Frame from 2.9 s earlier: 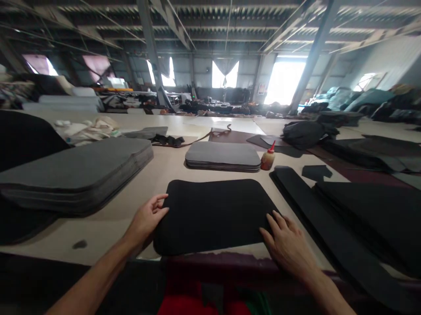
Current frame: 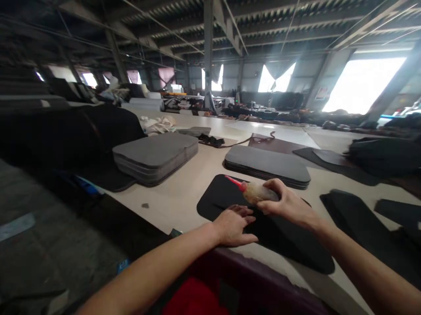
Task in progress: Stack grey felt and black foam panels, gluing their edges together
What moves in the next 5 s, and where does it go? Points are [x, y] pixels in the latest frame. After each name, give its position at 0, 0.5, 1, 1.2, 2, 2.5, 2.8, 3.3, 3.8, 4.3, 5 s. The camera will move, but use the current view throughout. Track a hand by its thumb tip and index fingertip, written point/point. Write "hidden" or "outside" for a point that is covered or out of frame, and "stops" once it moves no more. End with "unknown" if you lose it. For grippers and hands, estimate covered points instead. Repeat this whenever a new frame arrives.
glue bottle with red nozzle: [257, 192] [235, 199] [229, 201] [228, 200] [223, 194] [231, 176] [235, 169] [248, 168] [294, 181] [337, 196] [344, 209]
left hand: [258, 242]/[257, 221] [265, 251]/[260, 222] [264, 251]/[259, 223] [264, 251]/[259, 223] [266, 251]/[259, 223] [267, 250]/[258, 221] [267, 251]/[259, 222] [265, 250]/[259, 221] [261, 248]/[258, 222] [257, 233]/[255, 218] [254, 229]/[246, 199]
right hand: [260, 202]/[264, 187] [237, 199]/[241, 189] [230, 199]/[232, 190] [228, 197]/[230, 190] [221, 189]/[223, 184] [228, 172]/[231, 170] [231, 165]/[236, 163] [245, 165]/[249, 162] [291, 176]/[296, 173] [331, 190]/[340, 188] [342, 201]/[353, 201]

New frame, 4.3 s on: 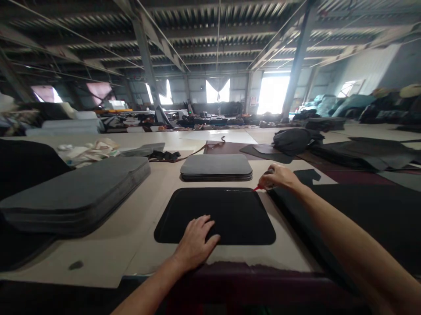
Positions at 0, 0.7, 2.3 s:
glue bottle with red nozzle: [268, 179] [274, 188] [237, 221]
left hand: [217, 237]/[215, 223] [215, 234]/[206, 207] [192, 208]/[203, 203]
right hand: [263, 177]/[268, 174] [270, 183]/[277, 180] [234, 216]/[236, 209]

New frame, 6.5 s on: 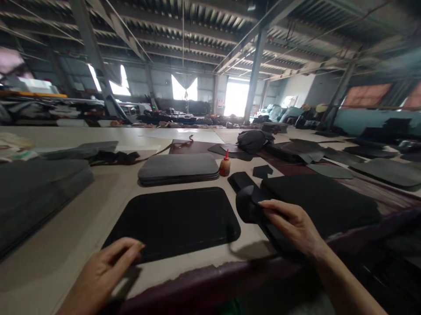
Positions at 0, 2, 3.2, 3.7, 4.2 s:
long black strip: [266, 214] [184, 289] [175, 239] stops
right hand: [265, 211]/[258, 208] [247, 306]/[242, 306] [233, 217]/[243, 224] [232, 220]/[240, 226] [234, 222]/[238, 221]

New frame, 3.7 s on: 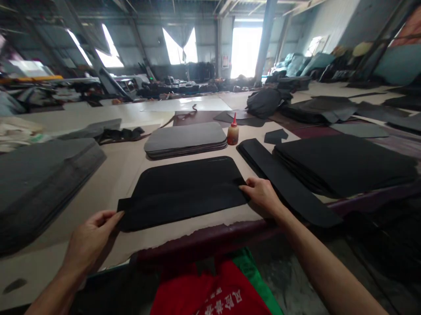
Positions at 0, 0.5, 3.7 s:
left hand: [124, 214]/[120, 218] [125, 215]/[122, 218] [214, 226]/[208, 197]

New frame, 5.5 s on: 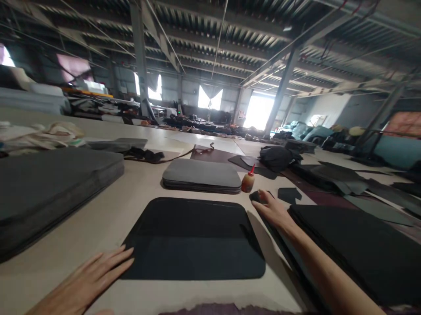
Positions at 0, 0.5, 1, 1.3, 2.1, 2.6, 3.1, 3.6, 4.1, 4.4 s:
glue bottle with red nozzle: [248, 180] [249, 180] [251, 179] [224, 224] [178, 241] [154, 251] [148, 252] [145, 250] [146, 246] [154, 243]

